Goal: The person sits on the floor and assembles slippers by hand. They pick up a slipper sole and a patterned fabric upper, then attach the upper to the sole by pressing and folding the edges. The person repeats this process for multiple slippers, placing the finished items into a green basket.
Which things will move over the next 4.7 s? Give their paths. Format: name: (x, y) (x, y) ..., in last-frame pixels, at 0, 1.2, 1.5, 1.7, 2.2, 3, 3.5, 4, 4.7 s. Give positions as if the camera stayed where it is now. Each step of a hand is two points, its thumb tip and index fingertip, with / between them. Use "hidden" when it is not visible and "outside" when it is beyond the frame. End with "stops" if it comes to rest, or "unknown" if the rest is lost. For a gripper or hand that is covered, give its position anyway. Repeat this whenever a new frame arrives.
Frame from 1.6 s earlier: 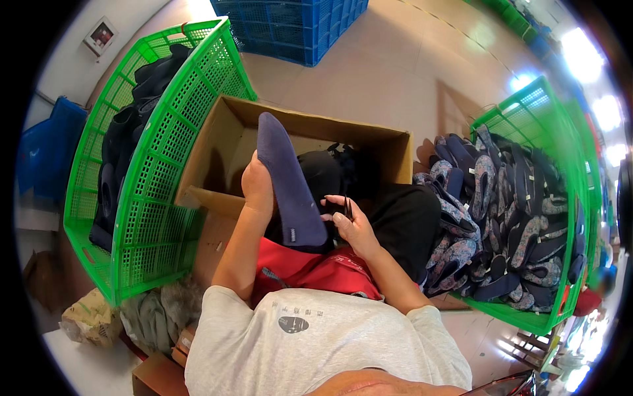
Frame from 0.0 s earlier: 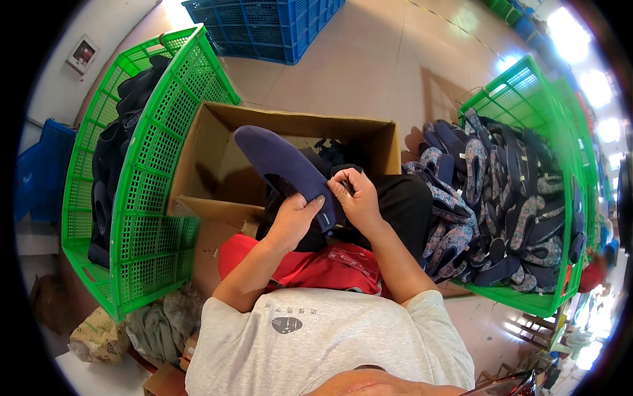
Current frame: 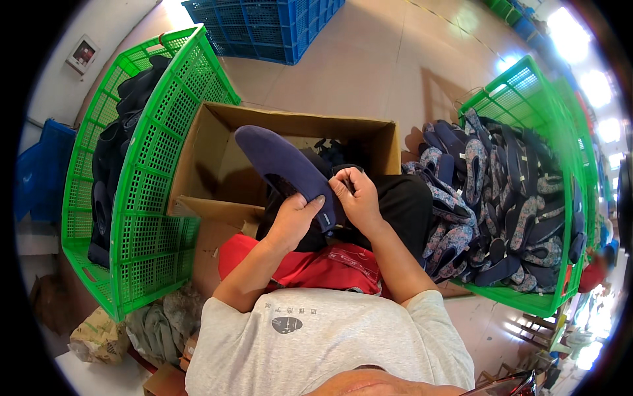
navy slipper: (289, 173) (291, 170) (289, 170) (298, 149) (305, 168) (331, 192) (338, 198) (353, 205) (300, 173)
black thread snips: (348, 185) (376, 178) (369, 178) (375, 175) (391, 178) (388, 179) (387, 179) (390, 186) (393, 181)
left hand: (321, 198)/(328, 193) (313, 178)/(321, 176) (332, 185)/(341, 185) (335, 161)/(343, 168) (366, 211)/(368, 194) (326, 212)/(270, 155) (353, 223)/(327, 207) (371, 243)/(361, 218) (273, 168)/(271, 153)
right hand: (332, 181)/(339, 180) (356, 178)/(356, 163) (356, 170)/(349, 177) (364, 166)/(354, 167) (380, 169)/(370, 170) (373, 179)/(359, 181) (378, 176)/(368, 180) (379, 179)/(377, 184) (404, 171)/(395, 172)

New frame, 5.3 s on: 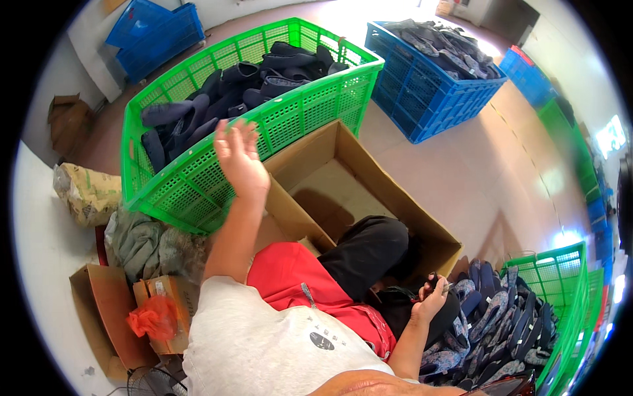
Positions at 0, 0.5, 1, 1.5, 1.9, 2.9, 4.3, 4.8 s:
floral-lined navy slipper: hidden hidden (445, 361) (435, 361) (463, 342) (359, 272) (373, 289) (373, 289)
black thread snips: (433, 283) (445, 296) (430, 360) (423, 366) (456, 364) hidden (409, 278) (400, 275)
left hand: (232, 130)/(225, 121) (372, 359)/(411, 361) (423, 395)/(439, 388) (439, 380)/(426, 389) (402, 360)/(420, 368) (385, 264)/(400, 249) (391, 270)/(395, 266) (391, 270)/(395, 266)
right hand: (444, 278)/(440, 277) (456, 291)/(454, 290) (436, 359)/(435, 357) (432, 365)/(428, 364) (463, 353)/(462, 355) (332, 296)/(330, 285) (410, 282)/(410, 277) (402, 282)/(405, 280)

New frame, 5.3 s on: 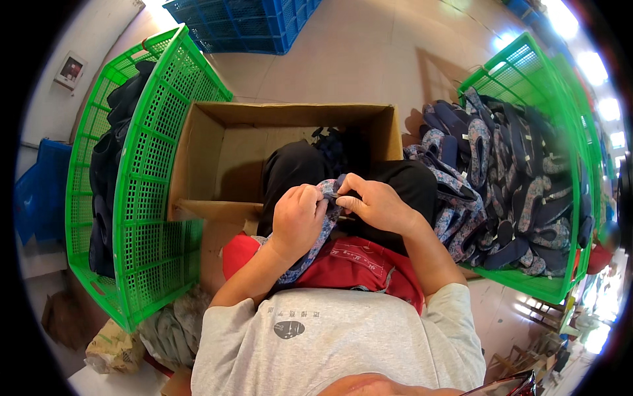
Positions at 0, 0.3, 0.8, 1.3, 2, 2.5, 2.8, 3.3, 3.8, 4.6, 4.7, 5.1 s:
floral-lined navy slipper: (313, 236) (313, 235) (314, 234) (314, 237) (313, 242) (315, 241) (309, 241) (307, 238) (301, 239) stops
black thread snips: (333, 196) (336, 196) (338, 197) (335, 200) (336, 194) (366, 185) (370, 181) (374, 184) (379, 184) (380, 205) (369, 208) (352, 203)
left hand: (322, 201)/(317, 198) (322, 202)/(318, 200) (324, 204)/(320, 201) (327, 205)/(321, 205) (325, 203)/(321, 191) (327, 204)/(321, 196) (326, 196)/(332, 188) (323, 194)/(319, 192) (324, 190)/(327, 182) (340, 189)/(325, 190) (342, 186)/(328, 189) (348, 177)/(346, 183)
right hand: (340, 200)/(346, 193) (341, 200)/(346, 195) (343, 202)/(347, 195) (341, 202)/(348, 194) (326, 205)/(329, 198) (355, 182)/(350, 196) (351, 182)/(352, 185) (358, 182)/(358, 184) (361, 183)/(362, 183) (398, 188)/(378, 184) (386, 203)/(367, 198) (352, 202)/(351, 206)

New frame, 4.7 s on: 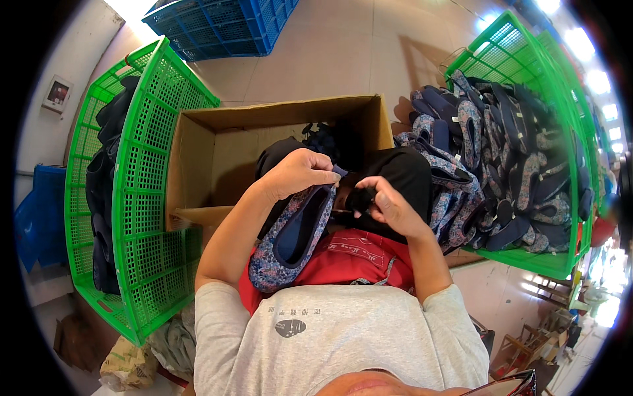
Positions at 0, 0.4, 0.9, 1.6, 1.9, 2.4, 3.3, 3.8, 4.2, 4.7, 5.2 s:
black thread snips: (363, 198) (345, 194) (342, 188) (342, 183) (344, 182) (344, 182) (344, 181) (349, 187) (352, 182) (333, 190) (323, 199)
left hand: (333, 178)/(320, 183) (338, 169)/(337, 176) (341, 168)/(337, 176) (341, 168)/(340, 175) (341, 168)/(340, 175) (341, 168)/(340, 175) (341, 166)/(341, 173) (333, 147)/(337, 147) (310, 181)/(310, 170) (308, 199)/(303, 197) (308, 200)/(305, 199)
right hand: (378, 191)/(359, 188) (345, 193)/(345, 198) (341, 190)/(341, 195) (341, 187)/(339, 193) (341, 187)/(342, 193) (342, 187)/(342, 193) (340, 186)/(343, 191) (354, 185)/(352, 193) (358, 182)/(353, 187) (335, 189)/(327, 189) (331, 201)/(330, 194)

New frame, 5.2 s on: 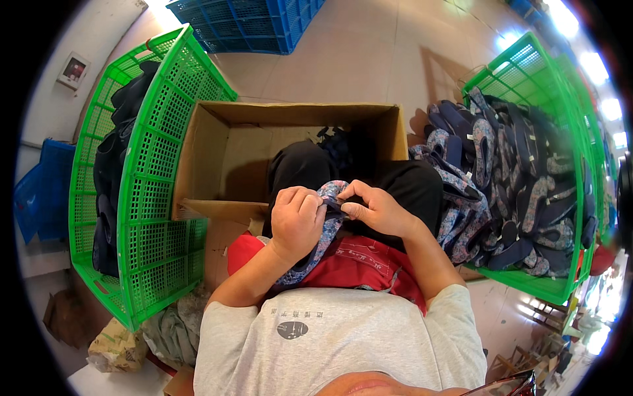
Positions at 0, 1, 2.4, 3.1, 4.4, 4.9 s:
floral-lined navy slipper: (315, 236) (302, 230) (307, 241) (297, 238) (296, 231) (298, 230)
black thread snips: (336, 205) (342, 179) (352, 194) (332, 189) stops
left hand: (322, 205)/(319, 204) (320, 179)/(314, 165) (312, 213)/(312, 207) (294, 190)/(305, 193) (308, 182)/(316, 182) (312, 179)/(317, 180)
right hand: (344, 208)/(343, 201) (327, 194)/(339, 161) (341, 217)/(336, 209) (319, 204)/(319, 196) (332, 201)/(329, 186) (333, 197)/(332, 184)

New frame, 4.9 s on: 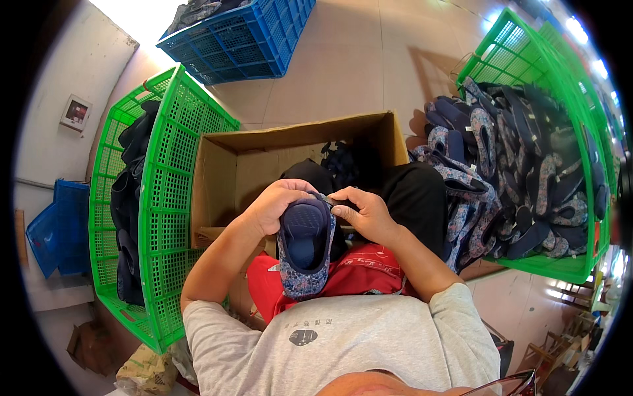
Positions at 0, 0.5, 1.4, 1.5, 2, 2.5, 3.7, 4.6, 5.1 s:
floral-lined navy slipper: (305, 246) (309, 246) (307, 237) (307, 237) (300, 243) (285, 246) (287, 215) stops
black thread snips: (333, 202) (341, 187) (339, 214) (340, 210) (338, 216) (329, 219) (363, 212) (358, 217) (362, 211)
left hand: (312, 196)/(318, 196) (318, 197)/(323, 192) (286, 187)/(290, 176) (283, 197)/(288, 178) (273, 233)/(278, 209) (261, 241)/(262, 215) (208, 226)/(202, 216) (271, 188)/(272, 184) (308, 215)/(304, 208)
right hand: (334, 210)/(333, 198) (334, 193)/(331, 187) (330, 225)/(327, 210) (331, 226)/(328, 211) (330, 235)/(322, 220) (317, 229)/(315, 231) (342, 217)/(340, 203) (340, 225)/(337, 210) (343, 220)/(340, 205)

